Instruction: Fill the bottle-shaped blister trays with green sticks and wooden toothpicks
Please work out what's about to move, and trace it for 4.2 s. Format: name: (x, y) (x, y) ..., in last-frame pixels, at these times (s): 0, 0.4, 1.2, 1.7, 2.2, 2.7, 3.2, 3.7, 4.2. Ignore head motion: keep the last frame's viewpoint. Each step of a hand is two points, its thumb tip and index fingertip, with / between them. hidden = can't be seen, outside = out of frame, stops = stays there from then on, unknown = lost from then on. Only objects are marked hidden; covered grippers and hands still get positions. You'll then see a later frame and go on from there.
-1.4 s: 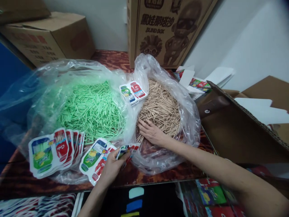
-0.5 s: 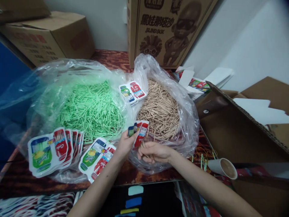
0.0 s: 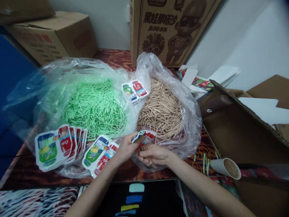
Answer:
green and red bottle-shaped pouch: (144, 137) (124, 134) (120, 139) (119, 139) (121, 140) (124, 142) (125, 144) (123, 146) (122, 147)
bunch of wooden toothpicks: (148, 156) (151, 136) (151, 143) (151, 148) (151, 146) (151, 145) (151, 146) (150, 135) (152, 129)
left hand: (145, 139)/(143, 141) (129, 133)/(128, 130) (126, 138)/(125, 134) (125, 139)/(124, 134) (127, 140)/(126, 135) (127, 143)/(126, 140) (129, 144)/(127, 145) (125, 146)/(124, 147) (125, 147)/(125, 146)
right hand: (140, 155)/(141, 158) (145, 135)/(147, 138) (146, 143)/(145, 140) (147, 145)/(144, 146) (147, 143)/(143, 144) (147, 143)/(142, 143) (146, 143)/(142, 144) (150, 134)/(147, 137) (151, 129)/(148, 132)

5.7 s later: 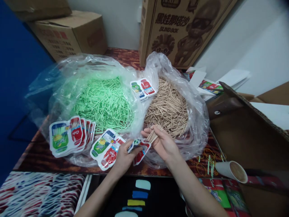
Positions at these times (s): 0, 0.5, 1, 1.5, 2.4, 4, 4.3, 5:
green and red bottle-shaped pouch: (139, 149) (141, 146) (139, 149) (135, 155) (67, 135) hidden hidden hidden
stack of filled bottle-shaped pouches: (72, 136) (72, 136) (72, 136) (72, 136) (73, 135) (51, 149) (71, 153) (100, 153)
left hand: (141, 147)/(141, 147) (141, 144)/(141, 143) (143, 147)/(141, 149) (137, 150)/(139, 150) (67, 133)/(56, 130) (55, 153)/(50, 147) (72, 163)/(68, 145) (100, 159)/(95, 140)
right hand: (154, 126)/(153, 129) (152, 135)/(149, 130) (140, 145)/(136, 142) (138, 145)/(132, 148) (79, 131)/(85, 134) (61, 160)/(64, 141) (80, 165)/(78, 143) (105, 161)/(105, 140)

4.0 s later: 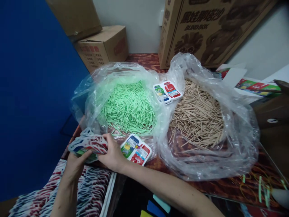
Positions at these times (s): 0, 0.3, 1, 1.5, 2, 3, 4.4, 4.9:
stack of filled bottle-shaped pouches: (89, 145) (106, 151) (130, 155) (130, 157) (132, 154) outside outside hidden
left hand: (92, 149)/(88, 143) (106, 160)/(102, 143) (130, 161)/(124, 142) (126, 159)/(121, 141) (128, 157)/(126, 145) outside (65, 212)/(60, 212) unknown
right hand: (96, 156)/(99, 140) (115, 164)/(113, 143) (136, 163)/(134, 143) (137, 160)/(135, 145) (139, 156)/(136, 144) (142, 162)/(138, 156) (141, 159)/(137, 157) (145, 159)/(140, 157)

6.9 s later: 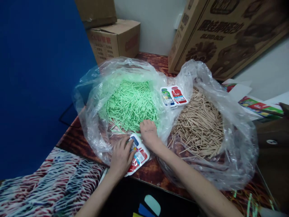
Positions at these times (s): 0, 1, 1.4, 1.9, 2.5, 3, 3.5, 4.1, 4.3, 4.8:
green and red bottle-shaped pouch: (136, 153) (136, 153) (135, 153) (131, 154) (129, 152) (136, 165) (140, 167) (156, 170) (158, 169) (165, 166)
bunch of green sticks: hidden (163, 130) (154, 150) (154, 149) (154, 150) (151, 134) (156, 136) (164, 139) (166, 142) hidden
left hand: (134, 150)/(134, 140) (144, 154)/(148, 149) (133, 148)/(133, 139) (126, 141)/(123, 143) (123, 139)/(124, 138) (127, 151)/(129, 152) (131, 152)/(132, 154) (147, 152)/(147, 154) (148, 152)/(149, 152) (154, 149)/(154, 147)
right hand: (142, 128)/(141, 128) (160, 129)/(156, 129) (151, 148)/(147, 149) (151, 148)/(147, 150) (150, 148)/(146, 150) (148, 136)/(146, 138) unknown

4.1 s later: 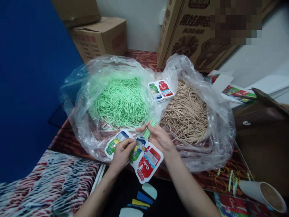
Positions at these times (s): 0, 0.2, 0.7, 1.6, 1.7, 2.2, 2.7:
green and red bottle-shaped pouch: (144, 159) (147, 157) (151, 153) (150, 151) (151, 152) (158, 154) (144, 148)
left hand: (136, 143)/(137, 145) (138, 143)/(139, 144) (142, 140)/(143, 138) (145, 154)/(145, 154) (146, 151)/(147, 151) (161, 156)/(155, 157) (149, 147)/(146, 149)
right hand: (148, 125)/(148, 125) (146, 133)/(147, 134) (148, 139)/(143, 128) (159, 149)/(157, 147) (161, 148)/(164, 156) (161, 148)/(168, 160) (191, 129)/(187, 132)

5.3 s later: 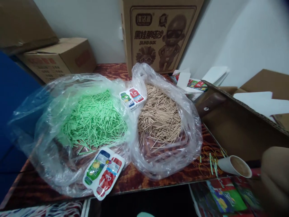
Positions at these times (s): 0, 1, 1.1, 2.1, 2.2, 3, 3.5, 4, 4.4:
green and red bottle-shaped pouch: hidden hidden (106, 146) (118, 159) (118, 158) (121, 157) (122, 156) (125, 160) (129, 163)
bunch of wooden toothpicks: hidden hidden hidden (158, 134) (154, 141) (150, 151) (150, 151) (150, 151) (148, 149)

